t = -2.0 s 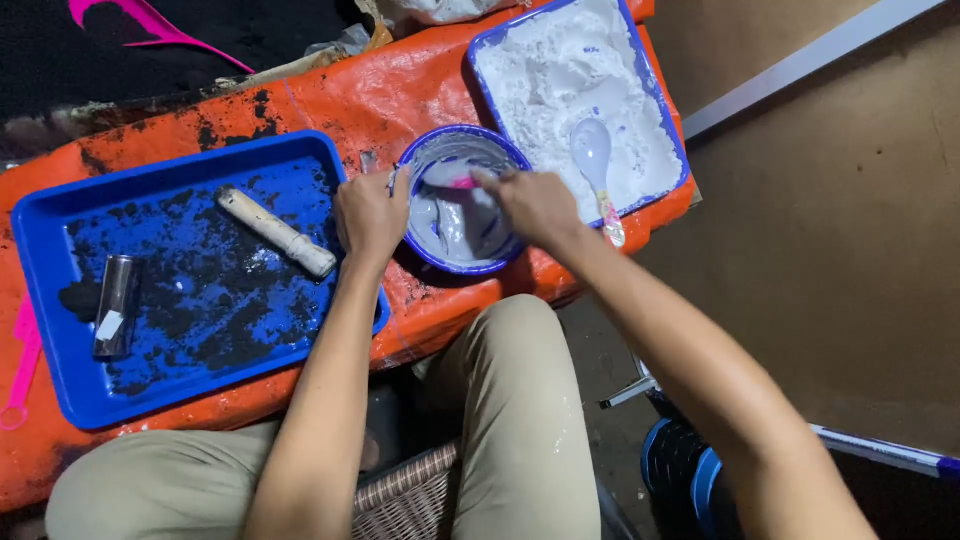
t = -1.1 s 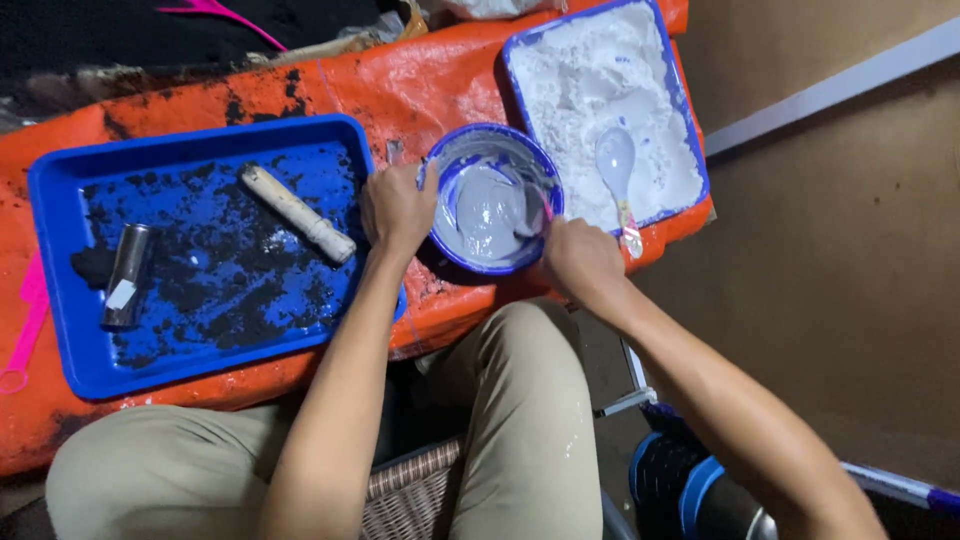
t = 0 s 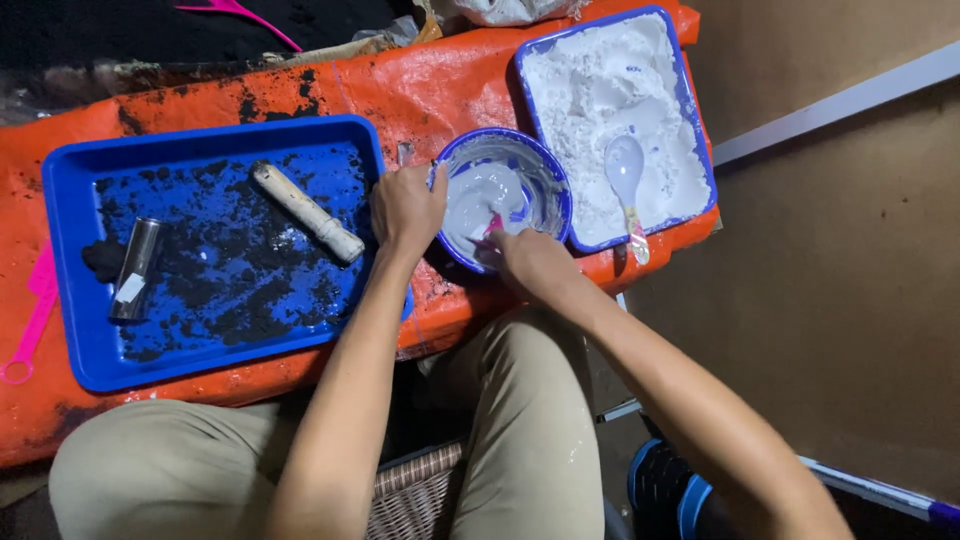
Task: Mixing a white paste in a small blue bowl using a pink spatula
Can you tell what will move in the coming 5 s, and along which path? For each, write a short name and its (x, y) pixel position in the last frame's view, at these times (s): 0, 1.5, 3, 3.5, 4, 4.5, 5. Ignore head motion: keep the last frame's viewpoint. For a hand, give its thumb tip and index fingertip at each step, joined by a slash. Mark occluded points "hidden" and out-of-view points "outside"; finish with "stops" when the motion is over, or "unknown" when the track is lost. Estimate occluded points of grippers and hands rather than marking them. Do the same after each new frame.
pink plastic spatula: (495, 226) (476, 209) (504, 232) (510, 235) (489, 189) (491, 215) (505, 189)
right hand: (495, 257)/(487, 244) (477, 225)/(473, 223) (504, 246)/(506, 253) (515, 264)/(516, 264) (490, 211)/(489, 217) (502, 242)/(505, 250) (507, 206)/(505, 214)

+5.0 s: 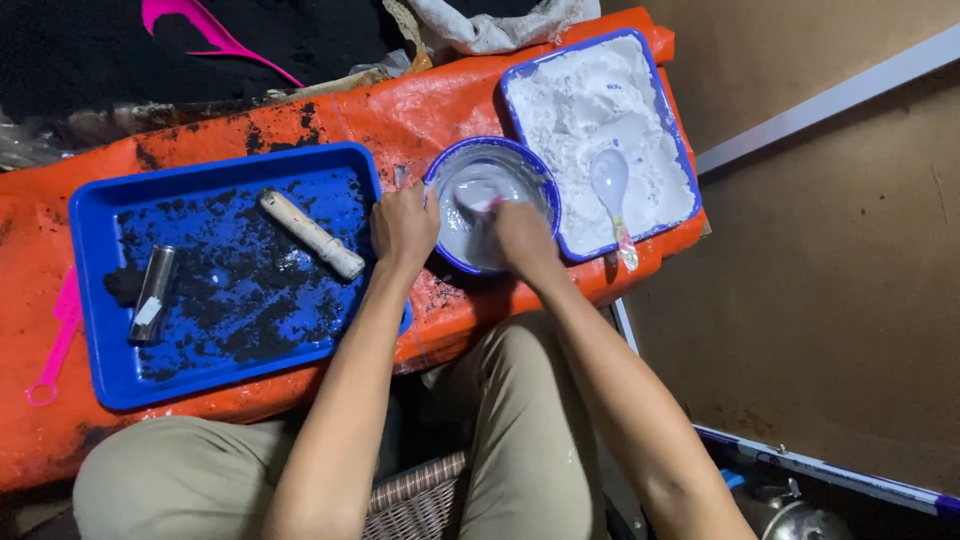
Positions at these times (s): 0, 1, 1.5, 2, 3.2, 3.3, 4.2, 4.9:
pink plastic spatula: (495, 204) (516, 244) (512, 238) (473, 221) (510, 210) (489, 235) (523, 191) (486, 182)
right hand: (497, 220)/(497, 228) (532, 259)/(533, 254) (530, 257)/(525, 257) (503, 236)/(493, 224) (536, 232)/(531, 228) (519, 254)/(511, 242) (559, 205)/(537, 194) (513, 184)/(499, 174)

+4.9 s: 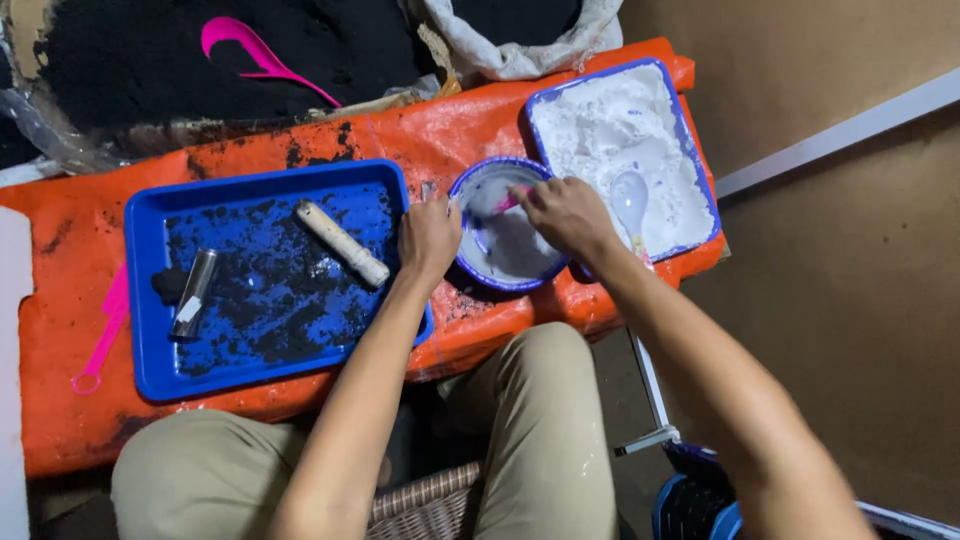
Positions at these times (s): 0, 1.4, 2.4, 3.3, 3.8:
pink plastic spatula: (510, 199) (515, 264) (537, 217) (552, 236) (551, 228)
right hand: (536, 201)/(523, 192) (517, 275)/(514, 279) (544, 232)/(542, 239) (573, 273)/(564, 263) (577, 256)/(572, 249)

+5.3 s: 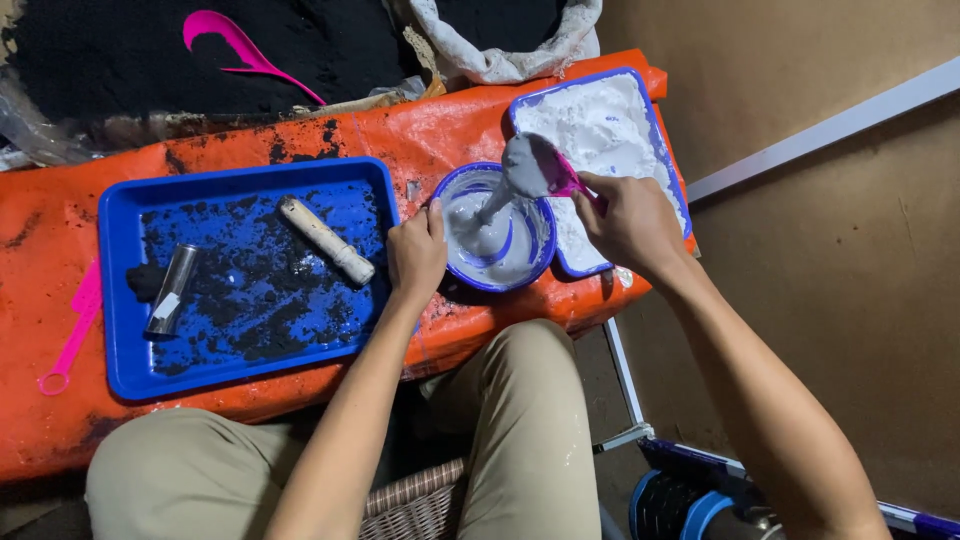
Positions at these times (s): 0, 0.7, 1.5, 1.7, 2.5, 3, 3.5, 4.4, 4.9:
pink plastic spatula: (561, 175) (578, 160) (556, 180) (518, 202) (488, 247) (518, 214) (551, 249) stops
white spoon with patterned handle: (608, 219) (608, 219) (608, 219) (608, 219) (608, 219) (608, 219) (608, 219) (664, 189) (634, 169)
right hand: (578, 199)/(574, 183) (600, 184)/(593, 158) (597, 194)/(576, 180) (557, 203)/(535, 198) (491, 265)/(495, 275) (542, 238)/(533, 216) (579, 245)/(579, 237) (679, 223)/(682, 225) (643, 180)/(642, 191)

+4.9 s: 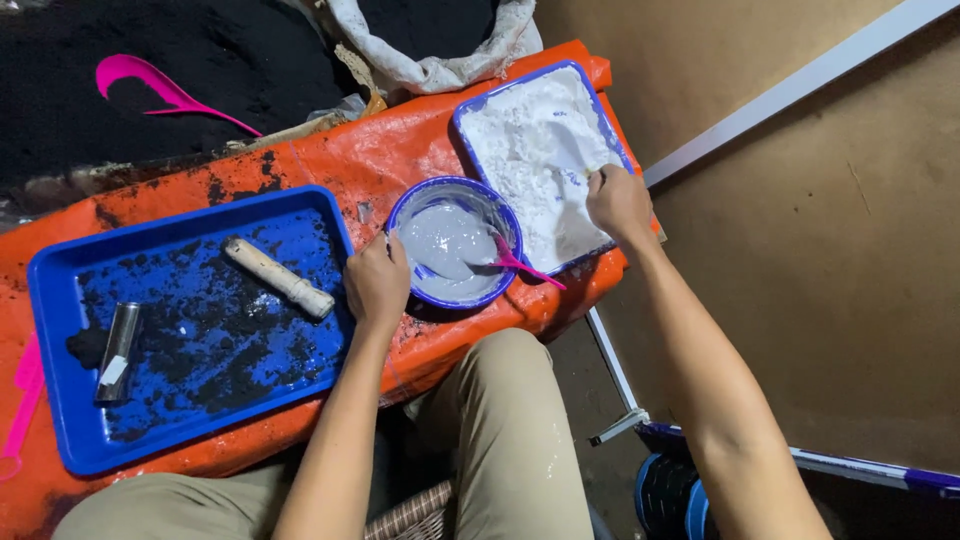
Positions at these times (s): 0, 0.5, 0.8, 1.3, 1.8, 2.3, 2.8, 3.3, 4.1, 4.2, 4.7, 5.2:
pink plastic spatula: (511, 261) (511, 261) (511, 261) (511, 261) (511, 261) (497, 252) (485, 240) (471, 264) (456, 273) (472, 281) (508, 231) (464, 271)
white spoon with patterned handle: (582, 166) (563, 177) (556, 199) (489, 234) (559, 183) (572, 215) stops
right hand: (593, 176)/(594, 186) (586, 199)/(576, 209) (583, 218)/(575, 231) (531, 262)/(535, 258) (592, 209)/(594, 214) (484, 264)/(522, 269) (505, 262)/(507, 254) (483, 283)/(472, 273) (464, 298)/(458, 298) (485, 309)/(480, 305) (531, 257)/(539, 259) (475, 273)/(470, 254)

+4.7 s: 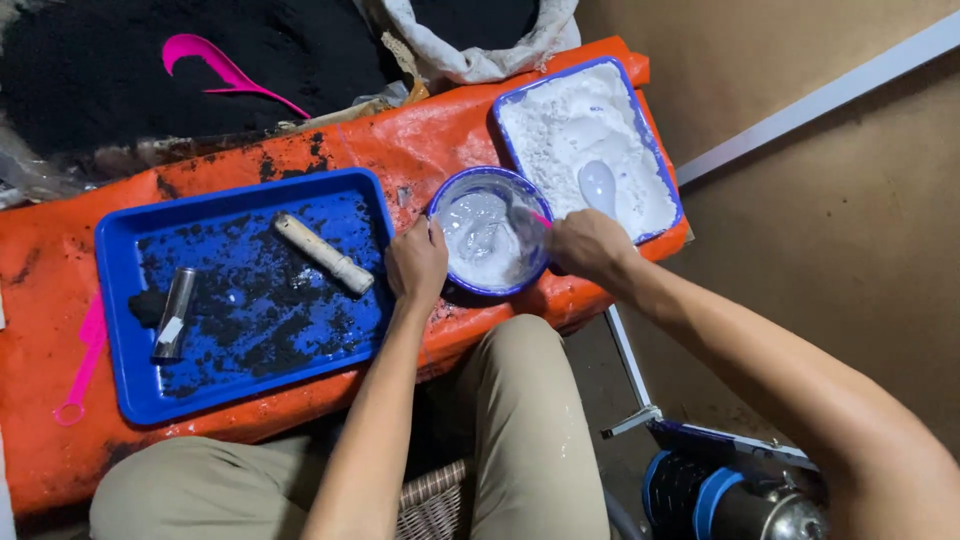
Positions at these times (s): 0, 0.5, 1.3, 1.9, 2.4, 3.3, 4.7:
pink plastic spatula: (540, 220) (498, 256) (504, 234) (485, 255) (524, 259) (503, 265) (499, 265)
right hand: (563, 246)/(570, 249) (510, 259)/(504, 241) (512, 241)/(506, 241) (499, 273)/(494, 273) (554, 270)/(543, 269) (523, 277)/(517, 281) (522, 288)/(532, 295)

